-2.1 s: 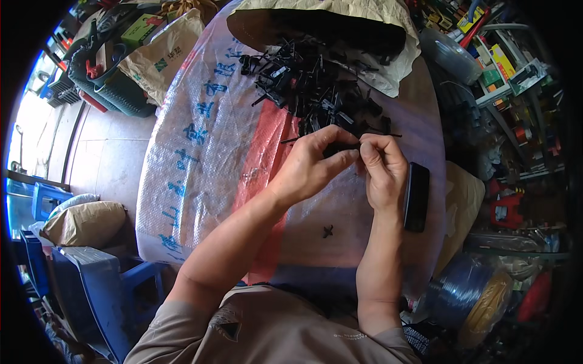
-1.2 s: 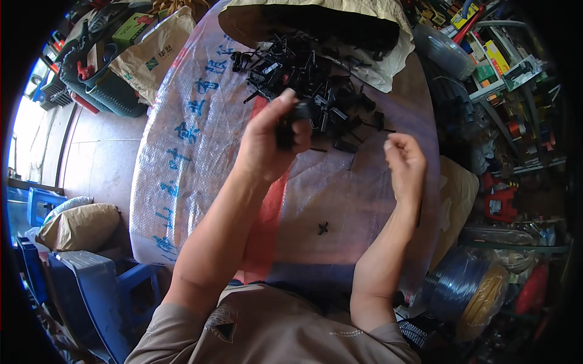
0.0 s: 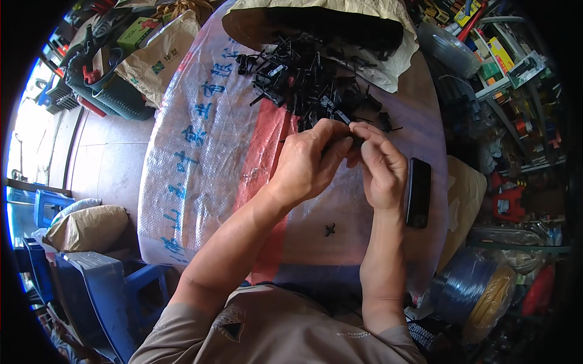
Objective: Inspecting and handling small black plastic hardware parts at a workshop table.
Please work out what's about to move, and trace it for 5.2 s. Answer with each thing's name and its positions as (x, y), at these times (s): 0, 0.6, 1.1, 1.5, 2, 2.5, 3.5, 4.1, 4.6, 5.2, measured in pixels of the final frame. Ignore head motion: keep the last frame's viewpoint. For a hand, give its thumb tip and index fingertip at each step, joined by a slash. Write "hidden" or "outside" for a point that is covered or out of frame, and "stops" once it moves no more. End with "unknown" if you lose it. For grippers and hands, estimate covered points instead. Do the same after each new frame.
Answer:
handful of black plastic parts: (330, 146) (333, 153) (330, 152) (341, 166) (295, 136) (260, 113) (312, 131) (319, 140) (316, 164) (327, 149)
black plastic part with stems: (354, 140) (354, 145) (357, 149) (358, 161) hidden hidden hidden hidden hidden hidden
black plastic part with stems: (384, 121) (384, 121) (384, 121) (384, 121) (384, 121) (392, 131) (339, 121) (342, 130) (340, 128) (345, 143)
left hand: (350, 147)/(346, 137) (346, 149)/(344, 144) (351, 143)/(353, 150) (354, 172)/(354, 151) (293, 97)/(308, 107) (252, 92)/(263, 81) (333, 126)/(330, 123) (336, 138)/(333, 133) (330, 122)/(337, 126) (343, 150)/(342, 134)
right hand: (367, 144)/(359, 131) (360, 151)/(357, 142) (362, 153)/(361, 149) (365, 165)/(362, 165) (395, 108)/(400, 110) (404, 122)/(401, 125) (353, 125)/(348, 121) (349, 134)/(347, 126) (354, 148)/(351, 125) (357, 145)/(353, 145)

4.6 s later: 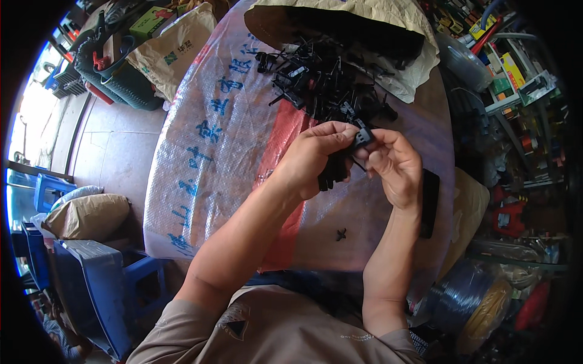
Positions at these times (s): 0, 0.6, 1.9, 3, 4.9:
handful of black plastic parts: (333, 170) (345, 156) (334, 138) (328, 165) (332, 139)
black plastic part with stems: (363, 137) (365, 153) hidden hidden hidden
left hand: (351, 129)/(357, 134) (362, 159)/(360, 142) (356, 146)/(352, 126) (348, 128)/(352, 125) (358, 152)/(360, 128)
right hand: (372, 157)/(370, 134) (375, 154)/(371, 154) (369, 133)/(370, 126) (371, 147)/(372, 131) (361, 143)/(366, 128)

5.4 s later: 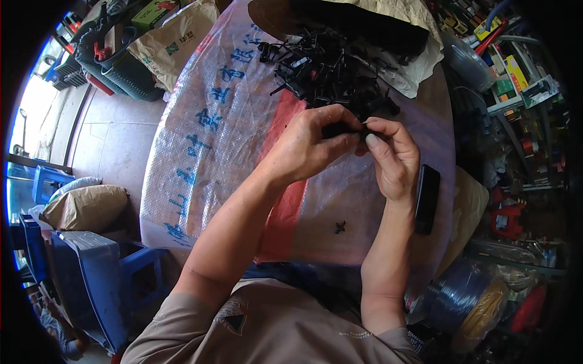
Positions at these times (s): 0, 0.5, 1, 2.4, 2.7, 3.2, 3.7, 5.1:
handful of black plastic parts: (332, 130) (336, 136) (347, 145) (312, 138) (274, 109) hidden hidden hidden
black plastic part with stems: (363, 129) (361, 134) (362, 141) hidden hidden hidden hidden hidden
black plastic part with stems: hidden hidden hidden hidden (348, 119) (373, 116) (372, 125) (365, 161)
left hand: (360, 139)/(361, 129) (353, 143)/(350, 136) (359, 146)/(357, 134) (326, 108)/(340, 102) (264, 70)/(280, 61) (153, 61)/(155, 56) (365, 137)/(355, 119) (361, 171)/(363, 156)
right hand: (373, 137)/(371, 123) (367, 139)/(363, 128) (368, 138)/(367, 130) (360, 125)/(365, 115) (345, 121)/(352, 114) (385, 122)/(379, 112) (385, 129)/(380, 116) (372, 168)/(368, 165)

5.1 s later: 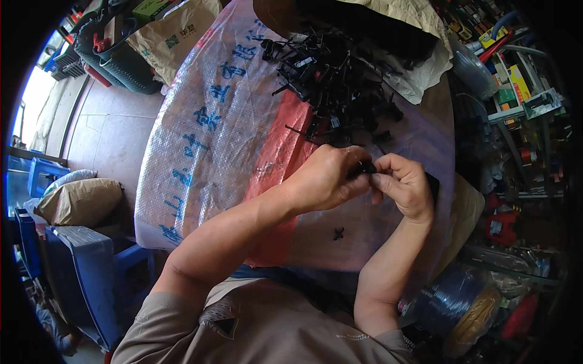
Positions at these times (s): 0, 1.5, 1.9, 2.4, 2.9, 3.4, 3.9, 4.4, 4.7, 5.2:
handful of black plastic parts: hidden (343, 148) (333, 128) (333, 134) (333, 141) (297, 122) (303, 130) (334, 145) (332, 138) (334, 147)
black plastic part with stems: hidden hidden hidden hidden hidden (341, 145) (368, 142) (366, 141) (361, 134) (357, 139)
left hand: (362, 178)/(365, 162) (353, 158)/(356, 135) (351, 134)/(358, 122) (355, 140)/(356, 147) (352, 144)/(351, 141) (305, 89)/(311, 97) (315, 99)/(323, 96) (356, 150)/(354, 134) (352, 140)/(352, 132) (353, 141)/(351, 137)
right hand: (373, 175)/(369, 172) (363, 153)/(360, 152) (362, 142)/(363, 138) (369, 138)/(368, 133) (364, 142)/(359, 135) (345, 147)/(355, 140) (385, 129)/(384, 138) (380, 127)/(373, 142) (370, 136)/(364, 129) (364, 141)/(362, 134)

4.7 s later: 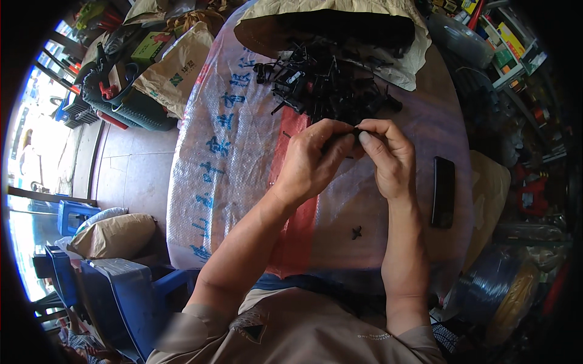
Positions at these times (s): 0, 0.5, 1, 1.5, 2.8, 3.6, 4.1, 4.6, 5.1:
handful of black plastic parts: (330, 143) (333, 151) (318, 162) (331, 150) (296, 143) (322, 140) (328, 150) (337, 153) (297, 139)
left hand: (348, 140)/(347, 133) (349, 141)/(347, 138) (341, 139)/(346, 128) (352, 157)/(349, 138) (300, 116)/(308, 111) (346, 142)/(344, 132) (349, 143)/(345, 141) (352, 159)/(350, 141) (292, 103)/(312, 102)
right hand: (364, 133)/(358, 127) (361, 139)/(357, 133) (356, 152)/(353, 133) (360, 148)/(359, 149) (359, 148)/(361, 126) (362, 137)/(357, 123) (362, 143)/(359, 134) (361, 155)/(360, 156) (369, 180)/(373, 162)

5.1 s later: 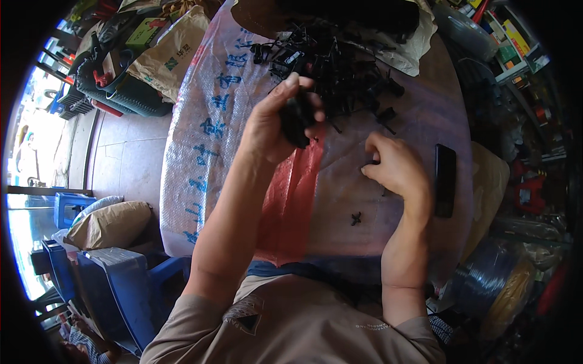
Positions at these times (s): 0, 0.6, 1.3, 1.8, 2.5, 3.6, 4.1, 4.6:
handful of black plastic parts: (296, 120) (327, 124) (331, 130) (332, 131) (352, 145) hidden hidden hidden
black plastic part with stems: (375, 162) (367, 115) (358, 119) (358, 122) (367, 137) hidden hidden hidden
left hand: (291, 82)/(313, 82) (362, 130)/(349, 108) (352, 125)/(350, 122) (350, 123)/(351, 123) (362, 152)/(360, 131) (167, 77)/(161, 75) (356, 122)/(353, 99) (351, 123)/(346, 118)
right hand: (369, 165)/(374, 146) (392, 111)/(380, 101) (365, 122)/(359, 112) (369, 126)/(365, 115) (375, 145)/(369, 143) (371, 112)/(367, 116) (373, 110)/(373, 103) (366, 120)/(359, 112)

